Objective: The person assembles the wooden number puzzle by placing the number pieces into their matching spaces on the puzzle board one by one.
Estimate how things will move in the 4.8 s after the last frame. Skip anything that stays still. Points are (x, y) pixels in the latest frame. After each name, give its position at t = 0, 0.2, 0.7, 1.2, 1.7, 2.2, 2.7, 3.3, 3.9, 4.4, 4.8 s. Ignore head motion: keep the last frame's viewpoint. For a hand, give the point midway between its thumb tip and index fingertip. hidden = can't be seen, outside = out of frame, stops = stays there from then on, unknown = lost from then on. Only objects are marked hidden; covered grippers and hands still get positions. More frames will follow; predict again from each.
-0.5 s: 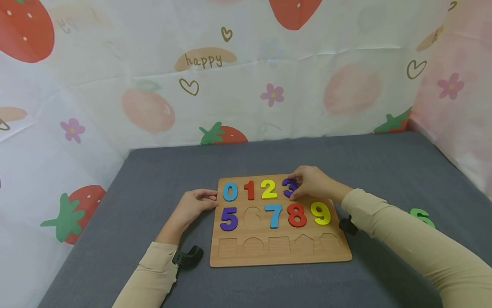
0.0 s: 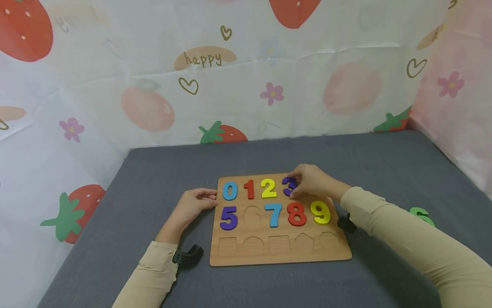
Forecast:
right hand: (282, 184) (282, 184) (282, 184) (284, 184) (285, 183) (282, 183) (282, 183) (281, 183) (282, 184) (295, 176) (327, 182)

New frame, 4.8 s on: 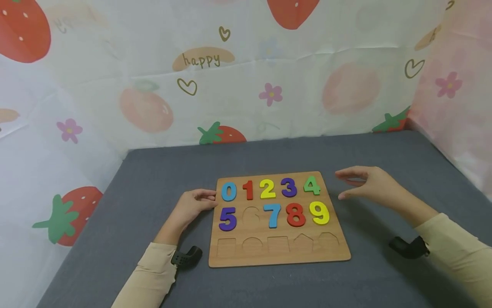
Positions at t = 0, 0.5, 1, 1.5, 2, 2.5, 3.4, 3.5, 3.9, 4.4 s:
green wooden number 6: (420, 218) (420, 218) (420, 218) (420, 218) (421, 220) (412, 214) (289, 214) (280, 215) (258, 215) (251, 218)
right hand: (326, 182) (361, 189) (380, 198) (395, 207) (400, 212) (390, 208) (280, 208) (273, 210) (251, 210) (244, 212)

